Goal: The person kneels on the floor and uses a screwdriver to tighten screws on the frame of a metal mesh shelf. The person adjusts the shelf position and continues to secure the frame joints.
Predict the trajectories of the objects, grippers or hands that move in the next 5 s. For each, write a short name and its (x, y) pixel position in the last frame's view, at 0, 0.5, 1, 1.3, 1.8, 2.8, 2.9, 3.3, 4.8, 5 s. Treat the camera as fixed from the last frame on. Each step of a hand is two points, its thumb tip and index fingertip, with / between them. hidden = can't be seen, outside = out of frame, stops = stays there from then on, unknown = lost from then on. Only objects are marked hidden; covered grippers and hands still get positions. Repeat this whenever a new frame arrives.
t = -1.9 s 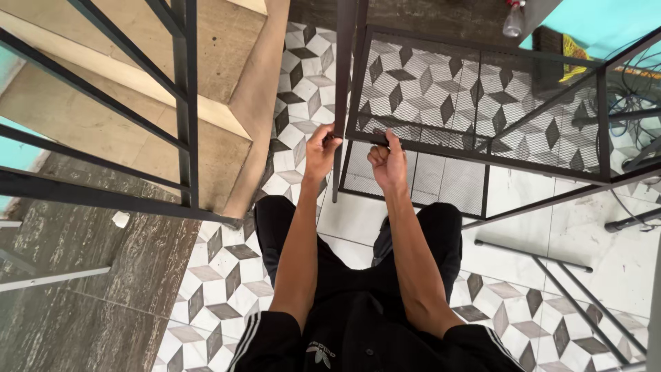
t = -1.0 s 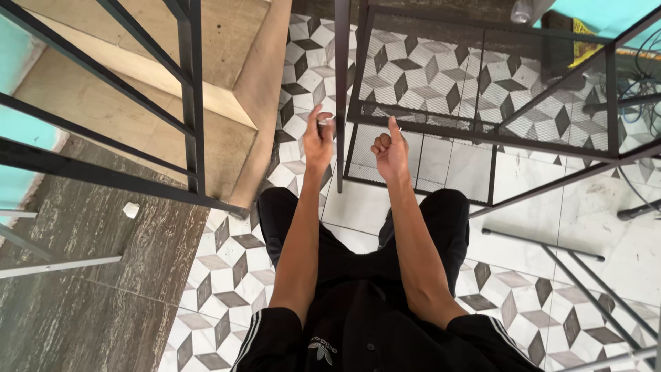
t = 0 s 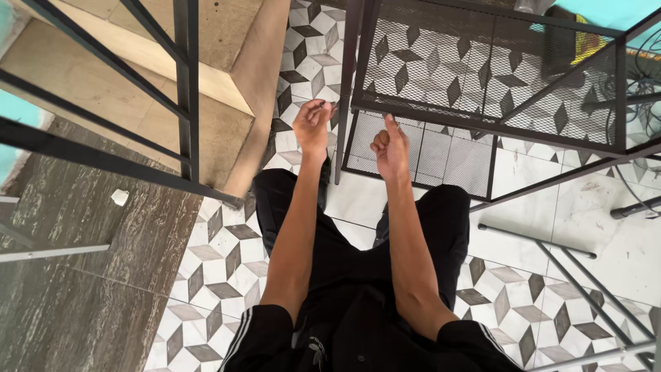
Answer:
black metal mesh shelf: (490, 72) (490, 72) (497, 46) (497, 51) (498, 56) (505, 58) (504, 58) (505, 61) (515, 69) (518, 67)
small silver hex key: hidden (392, 130) (370, 80) (374, 78) (375, 77) (374, 73) (373, 73) (372, 73) (397, 125) (398, 125)
small dark screw: (330, 106) (342, 103) (342, 101) (346, 97) (349, 96) (348, 94) (349, 94) (348, 91) hidden hidden
left hand: (328, 105)/(325, 103) (343, 106)/(338, 106) (335, 106)/(333, 105) (342, 100)/(342, 97) (348, 99)/(349, 94) (348, 97)/(350, 92) (348, 98)/(350, 92) (349, 100)/(351, 93) (362, 99)/(358, 88) (362, 100)/(358, 87)
right hand: (390, 116)/(385, 124) (378, 120)/(372, 128) (348, 73)/(359, 65) (353, 73)/(364, 69) (354, 74)/(363, 71) (353, 75)/(367, 73) (352, 75)/(366, 72) (350, 74)/(363, 71) (389, 110)/(384, 124) (390, 110)/(385, 122)

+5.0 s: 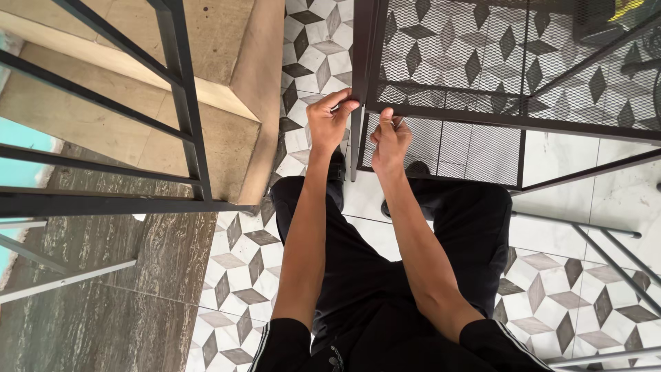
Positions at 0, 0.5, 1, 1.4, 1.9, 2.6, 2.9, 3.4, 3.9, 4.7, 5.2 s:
black metal mesh shelf: (527, 52) (520, 53) (521, 48) (519, 54) (517, 55) (518, 54) (517, 55) (517, 54) (515, 57) (513, 70) (510, 76)
small silver hex key: (398, 123) (401, 120) (400, 120) (397, 121) (398, 120) (398, 123) (399, 126) (394, 127) (393, 126) (393, 144) (393, 150)
small dark screw: hidden hidden hidden hidden (349, 103) (351, 108) (347, 109) (344, 113) (342, 110) (342, 135) (341, 141)
left hand: (357, 100)/(351, 87) (357, 100)/(351, 85) (357, 100)/(352, 87) (359, 101)/(354, 88) (348, 108)/(350, 100) (349, 111)/(348, 103) (348, 113)/(346, 111) (344, 116)/(344, 111) (343, 114)/(342, 109) (341, 139)/(340, 131) (340, 146)/(339, 142)
right hand: (388, 108)/(384, 120) (392, 105)/(387, 118) (391, 106)/(389, 122) (388, 108)/(384, 120) (385, 109)/(382, 122) (386, 110)/(383, 125) (384, 112)/(383, 125) (381, 115)/(382, 129) (378, 115)/(379, 131) (374, 135)/(383, 153) (375, 141)/(380, 156)

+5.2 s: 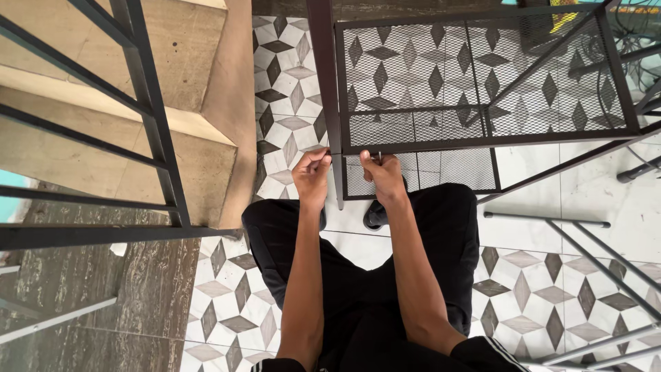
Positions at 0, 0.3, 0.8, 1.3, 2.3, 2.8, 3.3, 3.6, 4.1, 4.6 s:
black metal mesh shelf: (477, 81) (478, 79) (473, 66) (473, 66) (481, 73) stops
small silver hex key: (379, 157) (377, 160) (359, 164) (353, 165) (331, 146) stops
left hand: (329, 158)/(327, 154) (334, 160)/(326, 147) (357, 168)/(355, 160) (349, 169)/(347, 164) (329, 149)/(331, 142) (328, 151)/(333, 150) (331, 151)/(332, 150) (330, 149)/(327, 147) (332, 141)/(332, 144) (329, 145)/(327, 143)
right hand: (361, 150)/(367, 164) (366, 154)/(365, 158) (364, 166)/(356, 157) (356, 173)/(356, 160) (396, 143)/(384, 147) (390, 140)/(379, 150) stops

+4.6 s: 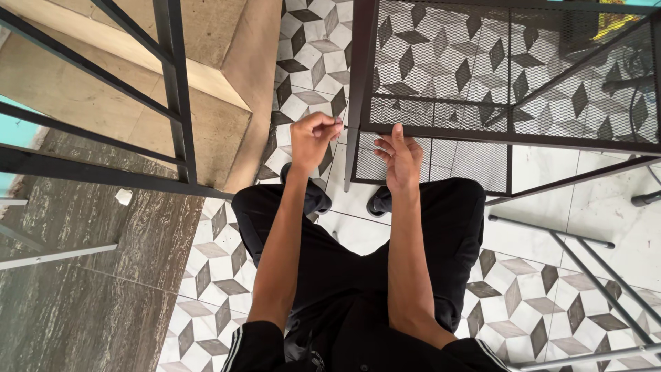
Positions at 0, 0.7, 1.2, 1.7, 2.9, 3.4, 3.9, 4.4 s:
small silver hex key: (340, 124) (337, 129) (339, 129) (341, 123) (338, 132) (337, 125) (337, 116) (340, 140)
left hand: (340, 123)/(338, 121) (337, 133)/(336, 127) (338, 132)/(340, 128) (340, 117)/(336, 105) (340, 138)/(339, 135) (329, 124)/(341, 117) (343, 125)/(340, 110) (338, 149)/(342, 139)

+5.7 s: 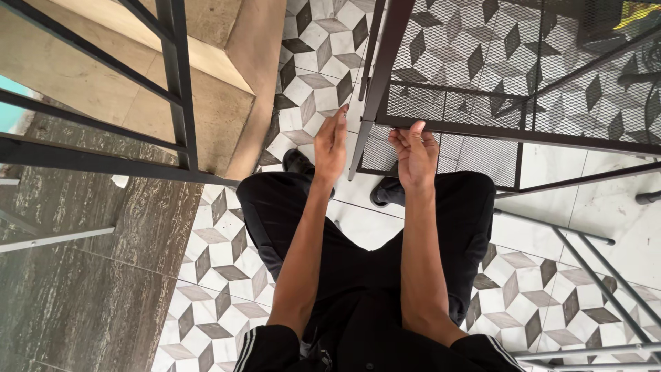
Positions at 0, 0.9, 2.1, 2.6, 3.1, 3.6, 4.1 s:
small silver hex key: (346, 111) (358, 123) (354, 116) stops
left hand: (343, 118)/(348, 107) (356, 119)/(359, 116) (358, 118)/(353, 116) (358, 114)/(358, 112) (351, 130)/(358, 124) (353, 129)/(352, 116) (353, 120)/(353, 119)

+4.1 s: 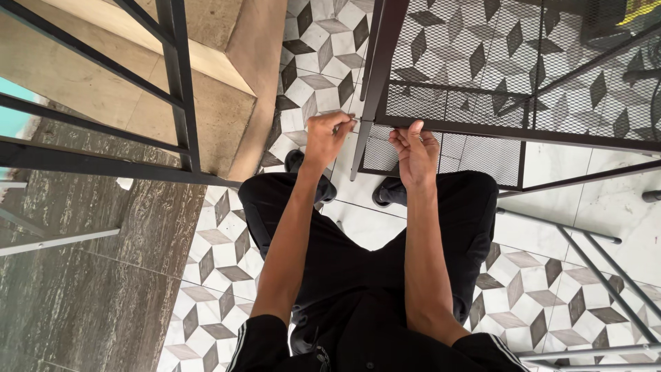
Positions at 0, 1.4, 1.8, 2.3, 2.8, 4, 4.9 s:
small silver hex key: (352, 120) (355, 128) (343, 124) (343, 128) (345, 138) (348, 123) (348, 118)
left hand: (351, 119)/(351, 119) (355, 139)/(354, 125) (342, 129)/(342, 117) (341, 125)/(343, 117) (347, 124)/(347, 120) (353, 123)/(350, 123) (347, 118)/(343, 112)

